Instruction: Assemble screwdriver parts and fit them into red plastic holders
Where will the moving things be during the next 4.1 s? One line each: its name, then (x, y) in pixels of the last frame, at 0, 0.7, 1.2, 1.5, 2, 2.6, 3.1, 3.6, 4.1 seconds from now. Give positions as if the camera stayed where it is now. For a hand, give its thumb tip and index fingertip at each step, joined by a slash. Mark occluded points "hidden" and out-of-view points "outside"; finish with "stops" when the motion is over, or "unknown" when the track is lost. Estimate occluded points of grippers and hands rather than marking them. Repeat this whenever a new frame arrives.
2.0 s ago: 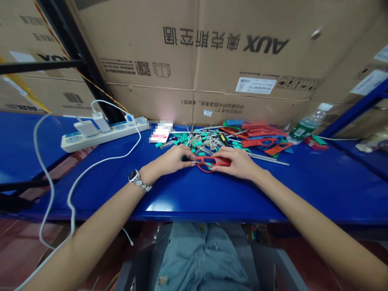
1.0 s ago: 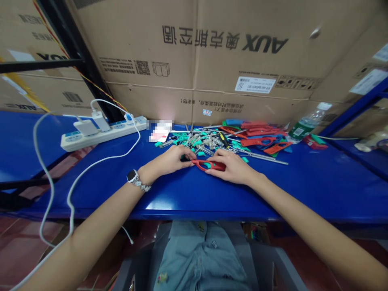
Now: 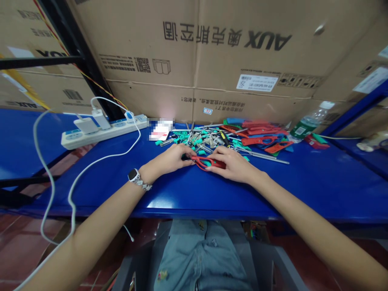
left hand: (195, 163)/(197, 160) (195, 164)/(198, 161) (196, 164)/(195, 164) (196, 165)/(195, 164) (209, 162)/(199, 165) (207, 162)/(200, 156) (204, 162)/(199, 158) (204, 159)/(201, 153) (204, 161)/(198, 156)
right hand: (207, 169)/(205, 162) (206, 171)/(206, 164) (207, 172)/(209, 166) (207, 174)/(214, 166) (203, 172)/(208, 167) (208, 165)/(215, 164) (210, 163)/(216, 163) (211, 162)/(211, 162) (207, 164)/(209, 164)

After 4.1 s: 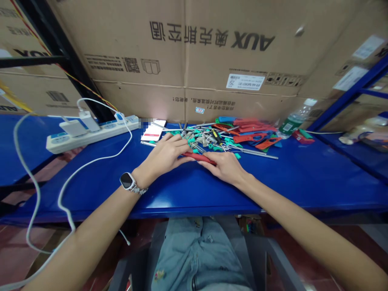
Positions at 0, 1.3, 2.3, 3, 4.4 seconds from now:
red utility lighter with long metal tube: (196, 156) (191, 156) (168, 151) stops
small green plastic collar: hidden hidden (204, 140) (224, 132) (217, 135)
left hand: (197, 160)/(191, 155) (190, 121)/(196, 136) (187, 145)/(183, 147) stops
right hand: (199, 163)/(202, 162) (184, 143)/(183, 160) (203, 142)/(203, 140) (225, 123)/(224, 130) (217, 133)/(219, 135)

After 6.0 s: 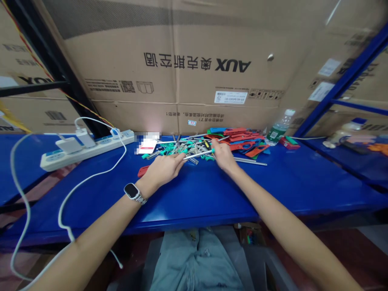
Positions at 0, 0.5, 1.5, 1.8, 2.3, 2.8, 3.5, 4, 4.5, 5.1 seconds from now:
red utility lighter with long metal tube: (163, 165) (163, 165) (160, 164) (163, 164) (171, 165) (170, 165) (174, 169) stops
small green plastic collar: (213, 150) (211, 151) (206, 154) (204, 150) (190, 160) (190, 158) (192, 160) (192, 159) stops
left hand: (183, 160)/(179, 161) (185, 160)/(181, 161) (182, 160)/(179, 162) (185, 160)/(181, 158) (185, 163)/(186, 154) (188, 161)/(184, 166) (191, 165)/(188, 171) (190, 164)/(184, 170) (189, 163)/(185, 168) (189, 162)/(186, 166)
right hand: (212, 135)/(220, 151) (205, 144)/(213, 153) (202, 141)/(215, 156) (200, 137)/(211, 154) (186, 147)/(196, 163) (192, 148)/(201, 163) (193, 148)/(201, 165) (194, 145)/(202, 164) (196, 144)/(202, 163) (197, 144)/(200, 163)

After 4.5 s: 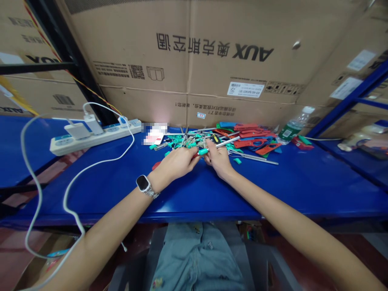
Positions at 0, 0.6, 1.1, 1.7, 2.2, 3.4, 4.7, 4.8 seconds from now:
red utility lighter with long metal tube: (182, 160) (183, 159) (183, 158) (183, 158) (184, 157) (184, 158) (192, 152) (194, 153)
small green plastic collar: (203, 151) (203, 150) (204, 150) (203, 150) (203, 150) (200, 152) (210, 146) (213, 147)
left hand: (197, 157)/(193, 161) (197, 156)/(194, 159) (199, 155)/(196, 159) (197, 155)/(196, 158) (195, 157)/(198, 144) (198, 156)/(194, 161) (195, 157)/(186, 157) (197, 158)/(189, 159)
right hand: (207, 137)/(212, 158) (209, 137)/(209, 157) (209, 135)/(213, 156) (209, 134)/(213, 157) (209, 133)/(212, 156) (199, 143)/(208, 158) (212, 132)/(216, 153) (214, 131)/(218, 151)

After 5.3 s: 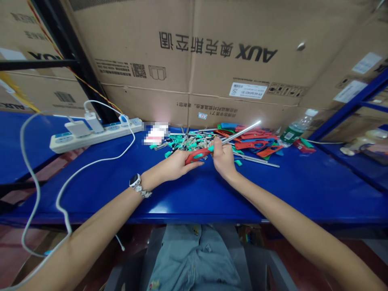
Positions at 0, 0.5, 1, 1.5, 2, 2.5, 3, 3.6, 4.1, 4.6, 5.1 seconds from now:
red utility lighter with long metal tube: (196, 155) (197, 150) (206, 162) (195, 147) (196, 163) (190, 164) (187, 168) stops
small green plastic collar: (211, 149) (213, 136) (199, 139) (177, 136) hidden hidden hidden (173, 173) stops
black and yellow screwdriver: (217, 140) (217, 140) (217, 140) (217, 140) (217, 140) (217, 140) (221, 138) (208, 133) (206, 139) (218, 134) (218, 136)
left hand: (204, 163)/(191, 168) (210, 155)/(200, 167) (197, 140)/(194, 147) (179, 129)/(180, 137) (193, 173)/(189, 172) (205, 170)/(208, 162) (208, 172)/(205, 160) (185, 152)/(180, 155) (182, 152)/(181, 154) (192, 155)/(188, 152) (191, 155)/(188, 157)
right hand: (214, 131)/(215, 152) (202, 136)/(200, 152) (200, 144)/(201, 153) (205, 146)/(200, 160) (205, 164)/(205, 165) (222, 151)/(220, 151) (218, 142)/(223, 145) (193, 138)/(201, 137) (193, 141)/(197, 142) (204, 133)/(207, 137) (204, 136)/(208, 138)

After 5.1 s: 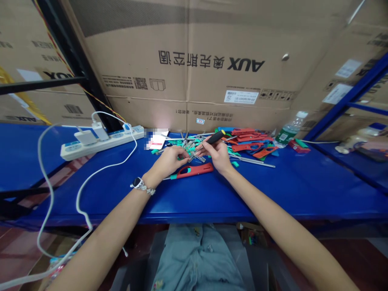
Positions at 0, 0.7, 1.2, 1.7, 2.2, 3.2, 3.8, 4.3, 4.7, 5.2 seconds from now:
red utility lighter with long metal tube: (189, 171) (189, 171) (189, 171) (188, 171) (182, 170) stops
black and yellow screwdriver: (213, 140) (210, 140) (207, 142) (230, 130) (222, 133) (215, 138) (216, 137) (222, 135) (221, 134) (214, 136)
left hand: (190, 158)/(188, 160) (190, 160)/(188, 162) (194, 156)/(193, 158) (213, 174)/(208, 165) (203, 174)/(199, 169) (202, 174)/(199, 169) (204, 168)/(201, 168) (202, 162)/(201, 165) (203, 161)/(202, 163) (201, 175)/(197, 169)
right hand: (201, 140)/(204, 142) (198, 141)/(201, 144) (196, 144)/(202, 144) (220, 129)/(222, 134) (211, 134)/(215, 138) (204, 141)/(208, 145) (206, 140)/(209, 143) (212, 135)/(214, 140) (209, 137)/(213, 140) (203, 142)/(207, 142)

